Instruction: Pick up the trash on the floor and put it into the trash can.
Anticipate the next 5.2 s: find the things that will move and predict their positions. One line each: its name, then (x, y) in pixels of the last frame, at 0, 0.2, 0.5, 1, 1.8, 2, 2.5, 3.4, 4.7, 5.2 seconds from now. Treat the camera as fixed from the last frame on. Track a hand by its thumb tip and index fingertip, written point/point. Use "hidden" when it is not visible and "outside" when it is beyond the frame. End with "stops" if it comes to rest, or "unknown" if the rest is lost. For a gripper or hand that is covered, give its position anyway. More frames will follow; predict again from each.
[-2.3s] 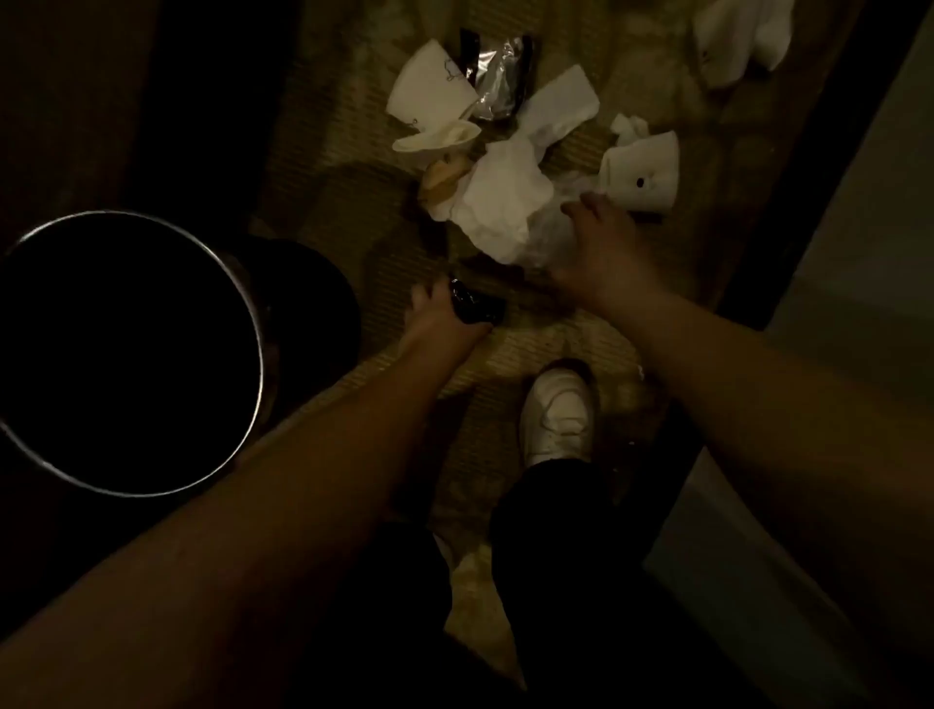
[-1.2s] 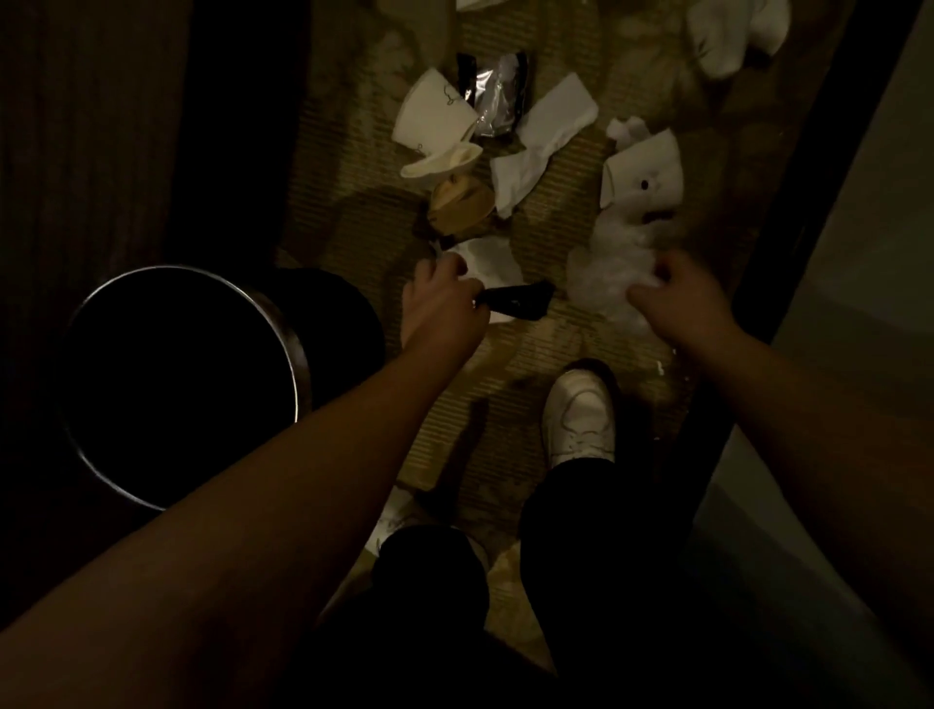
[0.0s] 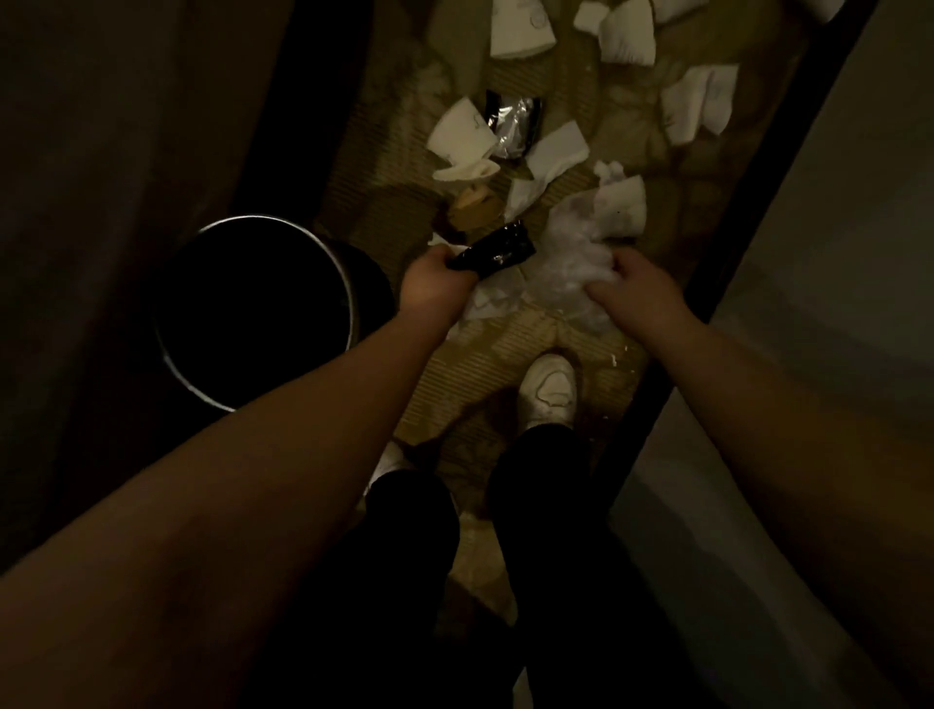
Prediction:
black wrapper: (493, 249) (411, 233) (206, 288) (191, 313) hidden hidden hidden hidden hidden hidden
large white tissue: (489, 295) (425, 288) (260, 344) (245, 387) hidden hidden hidden hidden hidden hidden
crumpled clear plastic bag: (569, 266) (535, 239) (405, 256) (299, 293) (308, 302) (308, 302) (308, 302) hidden hidden hidden
brown paper cup: (473, 208) (473, 208) (473, 208) (473, 208) (473, 208) (473, 208) (473, 208) (479, 205) (479, 194) (488, 188)
white paper cup with black dot: (619, 208) (619, 208) (619, 208) (619, 208) (619, 208) (619, 208) (619, 208) (612, 206) (571, 257) (535, 237)
small white tissue piece: (522, 197) (522, 197) (522, 197) (522, 197) (522, 197) (522, 197) (522, 197) (522, 197) (522, 197) (546, 194)
left hand: (471, 269)/(467, 258) (392, 270)/(382, 254) (197, 334)/(195, 317) (195, 342)/(196, 343) (138, 313)/(144, 289) (211, 280)/(213, 237) (476, 229)/(450, 200) (498, 213)/(453, 197) (452, 189)/(444, 166) (464, 188)/(454, 159)
right hand: (583, 277)/(588, 260) (549, 260)/(557, 238) (377, 292)/(394, 249) (270, 334)/(285, 288) (309, 299)/(330, 248) (385, 293)/(395, 227) (651, 220)/(657, 186) (616, 214)/(633, 190) (565, 251)/(573, 242) (530, 229)/(549, 208)

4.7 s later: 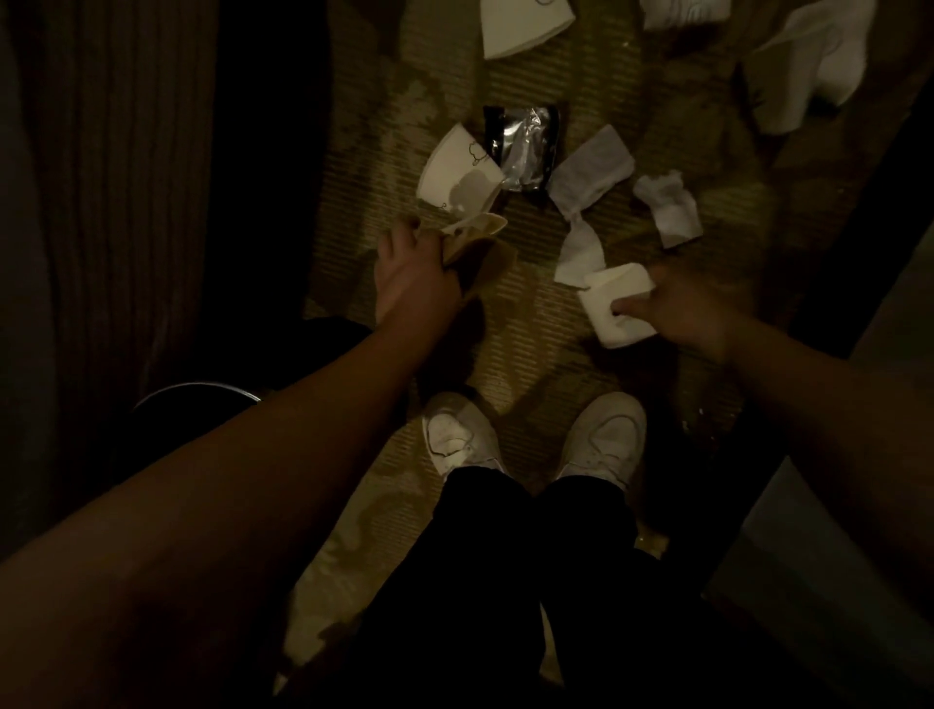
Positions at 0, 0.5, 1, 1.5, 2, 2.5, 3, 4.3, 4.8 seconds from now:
brown paper cup: (482, 260) (498, 237) (526, 214) (549, 225) (564, 231) (548, 239) (395, 324) (106, 618) hidden
flattened white paper cup: (473, 213) (473, 202) (471, 203) (508, 193) (531, 196) (510, 202) (288, 265) (86, 555) hidden
white paper cup with black dot: (619, 304) (570, 276) (658, 239) (656, 237) (641, 269) (648, 273) (641, 298) (149, 594) (147, 597)
torn white tissue scrap: (668, 206) (668, 206) (662, 191) (664, 194) (641, 226) (654, 219) (667, 192) (6, 595) hidden
left hand: (442, 267)/(431, 233) (464, 248)/(450, 209) (504, 214)/(436, 196) (501, 212)/(480, 195) (564, 226)/(528, 206) (528, 218)/(502, 219) (349, 308)/(313, 291) (70, 606)/(98, 567) (65, 608)/(83, 560)
right hand: (607, 310)/(619, 288) (559, 277)/(584, 241) (644, 232)/(675, 203) (649, 229)/(679, 207) (630, 264)/(646, 242) (642, 265)/(655, 243) (639, 285)/(653, 228) (81, 634)/(159, 543) (124, 646)/(181, 537)

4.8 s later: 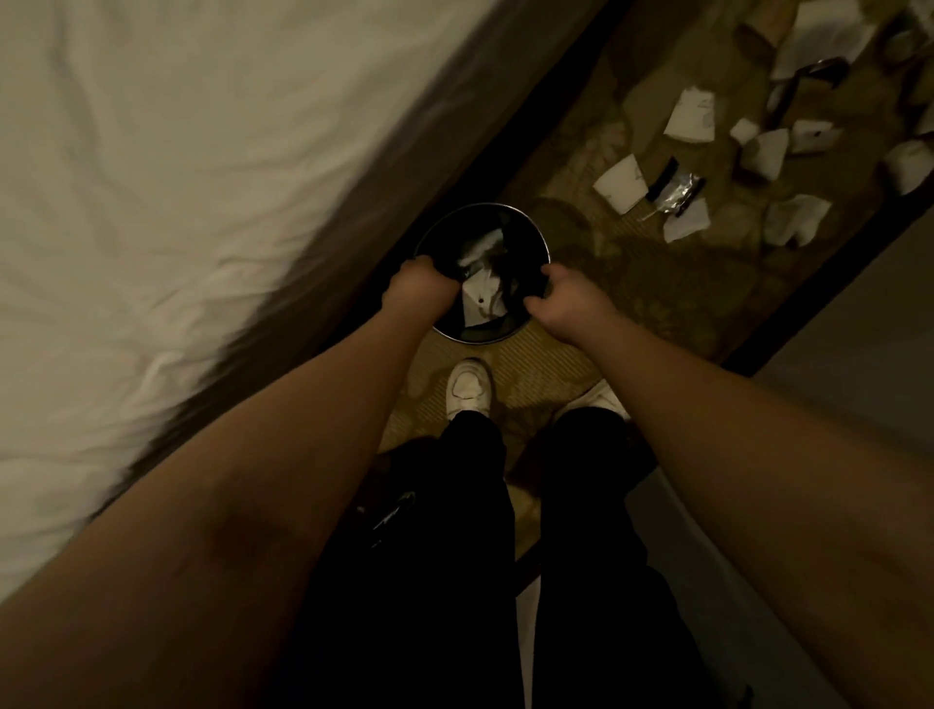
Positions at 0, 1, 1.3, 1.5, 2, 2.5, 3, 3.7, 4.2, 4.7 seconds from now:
white paper cup with doodle: (622, 184) (622, 184) (622, 184) (622, 184) (622, 184) (623, 187) (655, 200) (659, 193) (647, 194) (695, 192)
silver and black foil wrapper: (676, 189) (676, 189) (676, 189) (676, 189) (676, 189) (676, 189) (676, 189) (677, 192) (666, 196) (716, 194)
folded white tissue: (686, 219) (686, 219) (686, 219) (686, 219) (686, 219) (686, 219) (686, 219) (687, 222) (673, 226) (769, 218)
left hand: (456, 279)/(432, 269) (774, 208)/(736, 206) (766, 184)/(736, 177) (731, 165)/(706, 156) (645, 184)/(620, 168) (633, 186)/(605, 160) (658, 191)/(649, 184) (666, 188)/(648, 170) (655, 188)/(637, 170) (705, 185)/(686, 170)
right hand: (527, 294)/(545, 266) (874, 276)/(869, 261) (873, 256)/(869, 246) (832, 240)/(834, 233) (705, 228)/(708, 223) (663, 214)/(663, 205) (718, 228)/(713, 231) (697, 227)/(692, 229) (692, 218)/(700, 218) (774, 218)/(778, 228)

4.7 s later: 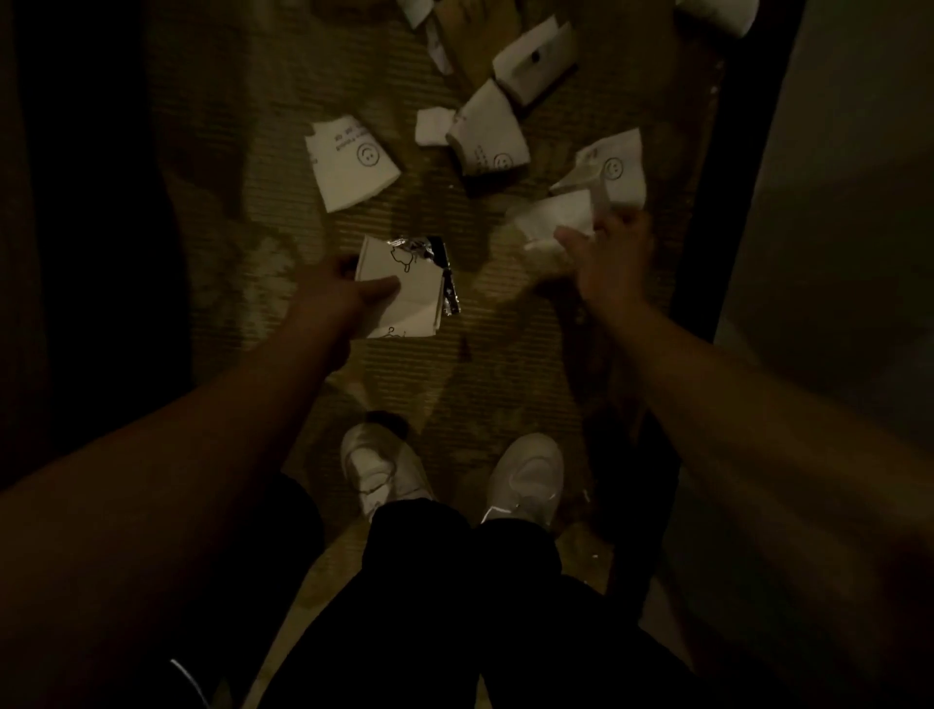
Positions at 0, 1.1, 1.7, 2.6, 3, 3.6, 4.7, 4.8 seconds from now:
white paper cup with doodle: (400, 288) (468, 217) (427, 219) outside outside outside hidden hidden
silver and black foil wrapper: (435, 266) (516, 191) (478, 190) hidden outside hidden hidden hidden
folded white tissue: (555, 221) (603, 189) (568, 207) hidden outside outside hidden hidden
crushed white paper cups: (606, 172) (621, 179) (590, 179) outside outside outside hidden hidden
left hand: (397, 280)/(372, 259) (467, 207)/(439, 184) (426, 210)/(394, 188) outside outside outside unknown
right hand: (553, 228)/(577, 226) (616, 186)/(630, 197) (585, 189)/(603, 178) outside/(58, 518) outside outside outside unknown

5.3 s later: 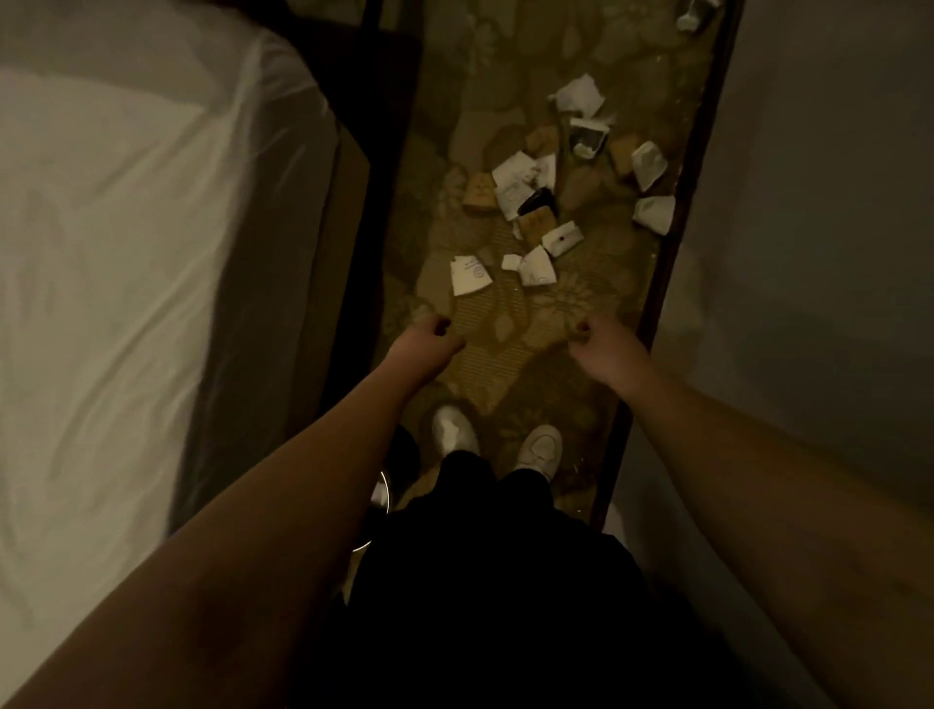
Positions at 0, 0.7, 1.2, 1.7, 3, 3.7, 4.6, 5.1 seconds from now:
flattened white smiley paper cup: (470, 275) (470, 275) (470, 275) (471, 277) (514, 281) (538, 237) (486, 204) (375, 205)
crushed white smiley paper cup: (537, 268) (537, 268) (537, 268) (531, 270) (562, 251) (565, 256) (583, 177) (450, 109)
small white paper scrap: (511, 263) (511, 263) (511, 263) (511, 263) hidden hidden hidden (467, 154)
folded white paper cup with black dot: (562, 238) (562, 238) (562, 238) (562, 238) (555, 233) (566, 239) (582, 140) (429, 54)
brown paper cup with lettering: (536, 225) (536, 225) (536, 225) (536, 225) (536, 225) (548, 209) (494, 141) (321, 106)
left hand: (466, 333)/(450, 317) (466, 258)/(453, 254) (479, 271)/(459, 260) (488, 266)/(453, 269) (524, 264)/(519, 258) (544, 222)/(536, 217) (481, 161)/(473, 166) (307, 136)/(303, 153)
right hand: (569, 341)/(568, 334) (567, 260)/(574, 262) (536, 265)/(552, 268) (521, 258)/(554, 265) (558, 250)/(564, 235) (561, 253)/(569, 244) (573, 161)/(588, 169) (436, 89)/(457, 94)

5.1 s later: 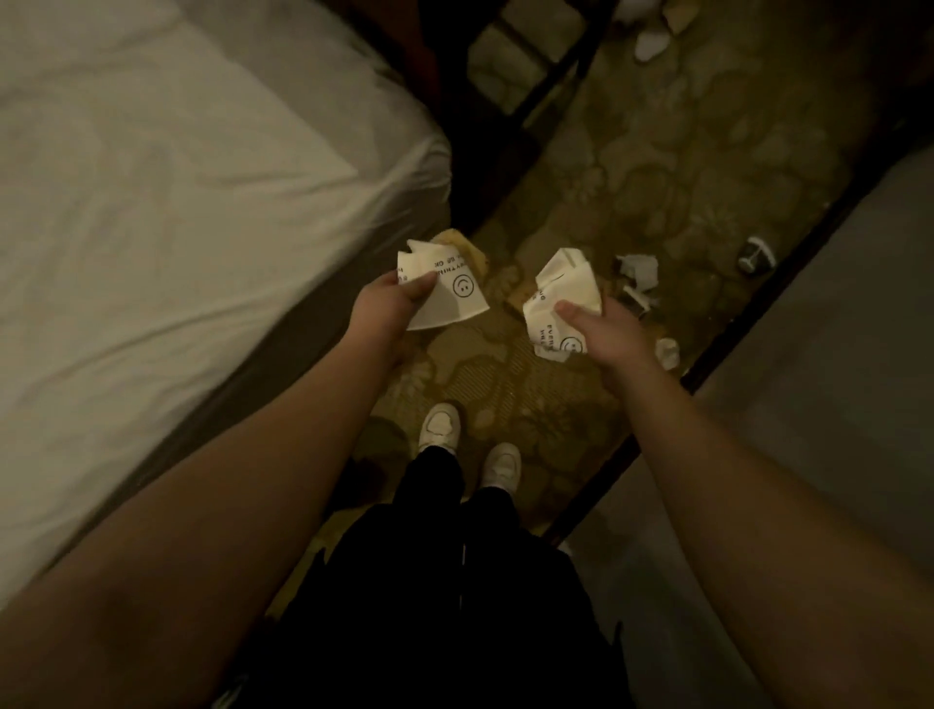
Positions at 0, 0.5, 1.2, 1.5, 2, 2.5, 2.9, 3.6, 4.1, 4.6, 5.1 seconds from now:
flattened white smiley paper cup: (442, 287) (332, 364) (347, 511) (345, 498) (338, 474) (338, 474) hidden hidden hidden hidden hidden
crushed white smiley paper cup: (559, 317) (380, 347) (255, 518) (256, 523) (242, 521) hidden hidden hidden hidden hidden hidden
folded white paper cup with black dot: (566, 272) (354, 299) (223, 505) (228, 508) hidden hidden hidden hidden hidden hidden hidden
brown paper cup with lettering: (461, 251) (272, 352) (237, 559) (234, 551) (212, 541) hidden hidden hidden hidden hidden hidden
plain white crushed paper cup: (651, 394) (651, 394) (651, 394) (651, 394) (651, 394) (651, 394) (651, 394) (651, 394) (651, 394) (651, 394) (627, 404)
left hand: (440, 276)/(426, 275) (259, 392)/(256, 390) (234, 584)/(240, 581) (242, 567)/(243, 566) (218, 570)/(218, 570) (172, 491)/(166, 478) (326, 353)/(318, 333) (524, 372)/(516, 349) (605, 359)/(593, 341) (564, 360)/(559, 346) (572, 349)/(567, 325)
right hand: (558, 304)/(568, 302) (368, 337)/(390, 316) (238, 524)/(253, 487) (243, 527)/(256, 488) (260, 525)/(271, 487) (238, 456)/(252, 416) (398, 353)/(422, 318) (594, 440)/(617, 421) (650, 411)/(652, 410) (638, 403)/(649, 392) (617, 396)/(636, 388)

